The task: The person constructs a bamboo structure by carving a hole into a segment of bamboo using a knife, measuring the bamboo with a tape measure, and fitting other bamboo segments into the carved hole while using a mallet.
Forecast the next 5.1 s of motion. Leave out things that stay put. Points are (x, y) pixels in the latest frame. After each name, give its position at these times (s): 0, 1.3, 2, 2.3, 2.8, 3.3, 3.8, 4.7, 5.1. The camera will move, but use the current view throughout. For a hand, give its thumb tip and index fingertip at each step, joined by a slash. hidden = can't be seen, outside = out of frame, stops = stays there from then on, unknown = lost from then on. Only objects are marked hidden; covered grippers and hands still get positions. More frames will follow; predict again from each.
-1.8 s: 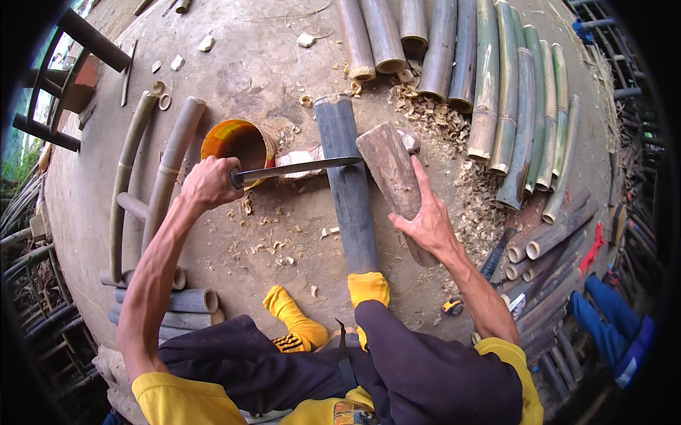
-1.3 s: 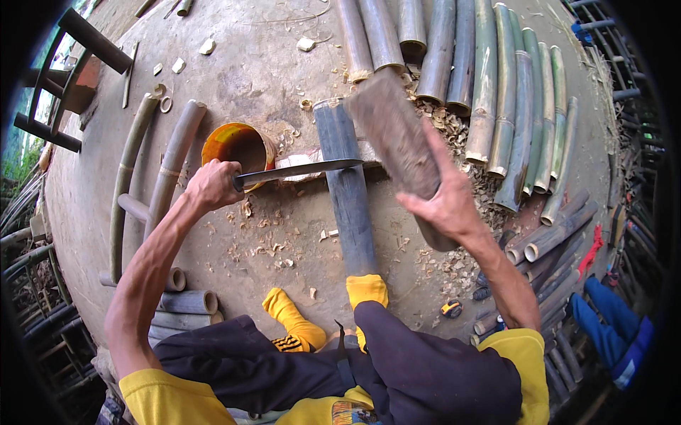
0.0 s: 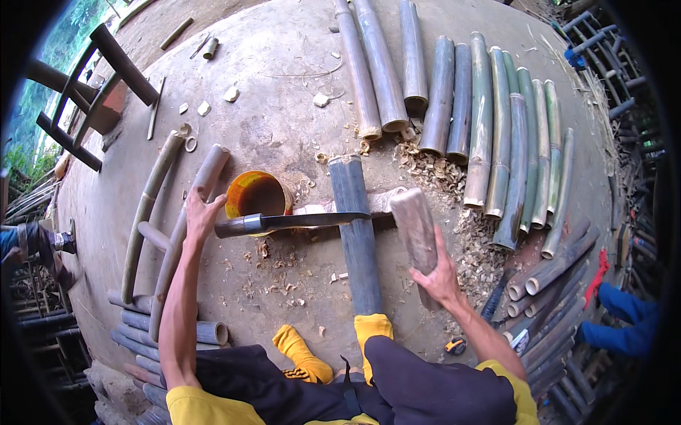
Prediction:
long machete: (289, 221) (297, 221) (298, 223) (261, 260) (228, 193) (308, 264) (308, 263) (307, 253) (309, 249)
wooden log mallet: (419, 244) (424, 218) (392, 230) (427, 285) (428, 294) (403, 274) (401, 269) (363, 371) (370, 358)
left hand: (225, 200)/(212, 194) (241, 239)/(241, 229) (252, 247)/(250, 240) (265, 264)/(259, 258) (195, 223)/(190, 205) (259, 271)/(255, 263) (260, 269)/(260, 261) (257, 256)/(260, 248) (261, 253)/(264, 243)
right hand: (409, 274)/(433, 225) (409, 263)/(440, 206) (391, 261)/(403, 213) (420, 308)/(444, 276) (422, 316)/(445, 283) (395, 300)/(420, 262) (398, 297)/(418, 260) (379, 333)/(361, 330) (388, 317)/(365, 304)

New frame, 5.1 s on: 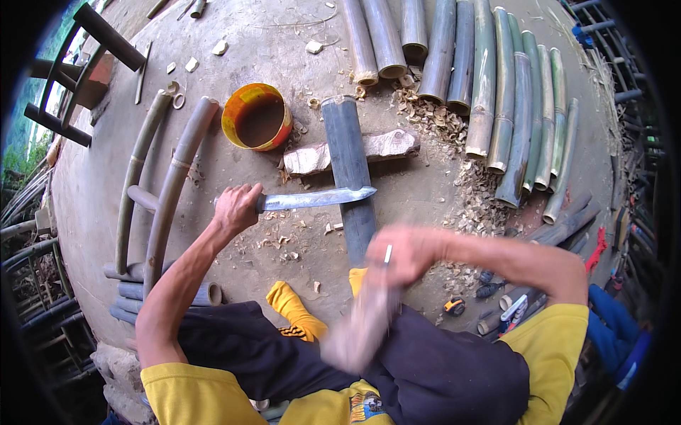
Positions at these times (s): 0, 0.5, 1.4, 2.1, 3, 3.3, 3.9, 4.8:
long machete: (300, 200) (285, 206) (290, 172) (294, 172) (300, 171) (294, 182) (303, 193) (294, 205)
wooden log mallet: (365, 317) (342, 223) (438, 265) (410, 115) (418, 36) (344, 101) (424, 210) (385, 284)
left hand: (250, 206)/(253, 196) (241, 212)/(243, 202) (243, 197)/(239, 183) (246, 190)/(241, 183) (252, 188)/(250, 181) (247, 196)/(245, 187) (279, 231)/(274, 222) (245, 206)/(247, 198)
right hand: (384, 271)/(359, 256) (375, 237)/(359, 196) (428, 283)/(452, 249) (387, 183)/(433, 107) (375, 108)/(403, 10) (358, 140)/(359, 45) (415, 232)/(445, 189) (410, 266)/(405, 244)

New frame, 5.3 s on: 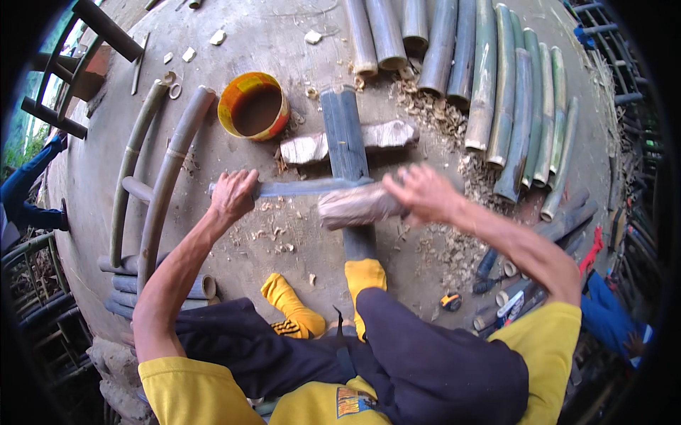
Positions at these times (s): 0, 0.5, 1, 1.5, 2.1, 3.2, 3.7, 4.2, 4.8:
long machete: (292, 188) (295, 188) (294, 176) (304, 162) (304, 166) (297, 182) (282, 152) (282, 187) (488, 187)
wooden log mallet: (381, 200) (360, 311) (379, 171) (435, 153) (374, 104) (374, 189) (435, 200) (439, 200) (448, 220)
left hand: (248, 193)/(251, 183) (247, 189)/(248, 182) (253, 200)/(251, 190) (252, 183)/(250, 175) (253, 185)/(251, 175) (256, 182)/(259, 173) (316, 207)/(306, 208) (315, 228)/(305, 226) (432, 264)/(429, 217)
right hand: (409, 212)/(386, 180) (383, 258)/(368, 251) (405, 198)/(405, 159) (433, 189)/(455, 139) (379, 161)/(403, 83) (394, 218)/(393, 177) (405, 213)/(410, 185) (427, 220)/(447, 202) (422, 241)/(444, 218)

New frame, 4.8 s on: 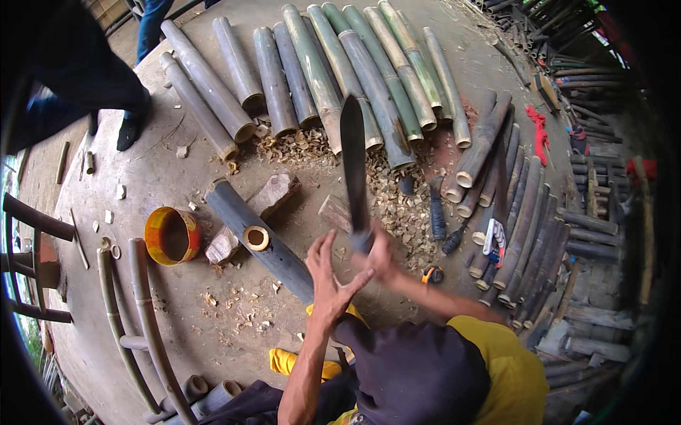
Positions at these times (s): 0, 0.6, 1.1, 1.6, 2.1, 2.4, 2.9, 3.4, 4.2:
long machete: (355, 178) (353, 87) (360, 89) stops
curved carving knife with black wrapped handle: (437, 210) (437, 210) (437, 210) (442, 236) (315, 260) (197, 264) (180, 248) (245, 243) (268, 256)
left hand: (365, 267)/(332, 235) (290, 293)/(286, 286) (297, 291)/(293, 286) (294, 285)/(289, 279) (301, 289)/(295, 281) (281, 291)/(277, 283) (256, 289)/(254, 285) (263, 287)/(261, 282) (271, 291)/(269, 287)
right hand: (350, 254)/(357, 224) (387, 115)/(389, 97) (435, 204)/(445, 190) (442, 222)/(446, 218) (324, 250)/(328, 223) (222, 254)/(209, 228) (200, 249)/(194, 234) (295, 263)/(289, 250) (299, 266)/(300, 270)

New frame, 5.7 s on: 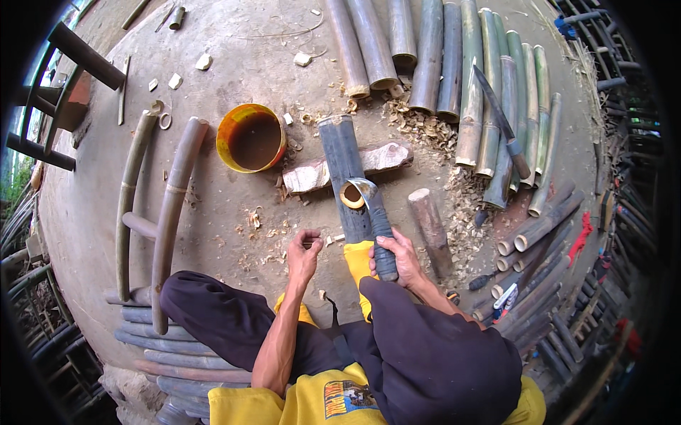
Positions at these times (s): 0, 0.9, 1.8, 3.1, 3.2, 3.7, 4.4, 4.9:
curved carving knife with black wrapped handle: (380, 221) (397, 228) (397, 215) (367, 238) (369, 238) (390, 179) (407, 188) (348, 247)
left hand: (320, 241)/(318, 235) (324, 238)/(321, 232) (377, 207)/(391, 204) (367, 226)/(372, 236) (368, 225)/(372, 236) (363, 186)/(376, 184) (421, 246)/(396, 210) (349, 279)/(339, 269)
right hand: (379, 238)/(378, 237) (398, 248)/(401, 243) (415, 212)/(388, 207) (375, 250)/(370, 225) (376, 248)/(372, 223) (381, 188)/(368, 177) (390, 204)/(387, 205) (345, 260)/(337, 256)

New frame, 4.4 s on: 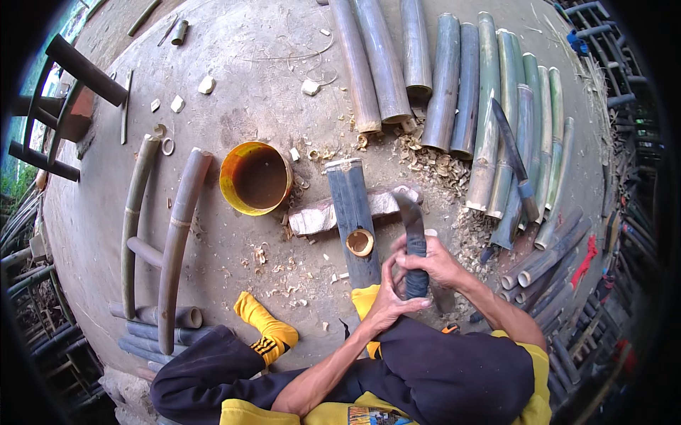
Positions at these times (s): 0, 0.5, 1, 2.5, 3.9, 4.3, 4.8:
curved carving knife with black wrapped handle: (415, 240) (352, 288) (321, 225) (365, 301) (327, 294) (330, 286) (314, 262)
left hand: (424, 297)/(402, 258) (353, 319)/(343, 308) (293, 219)/(297, 211) (360, 324)/(348, 311) (313, 313)/(309, 300) (328, 312)/(320, 304) (305, 270)/(302, 258)
right hand: (397, 259)/(393, 257) (349, 302)/(342, 298) (317, 243)/(320, 220) (357, 305)/(356, 304) (335, 294)/(322, 286) (331, 294)/(325, 289) (331, 263)/(320, 258)

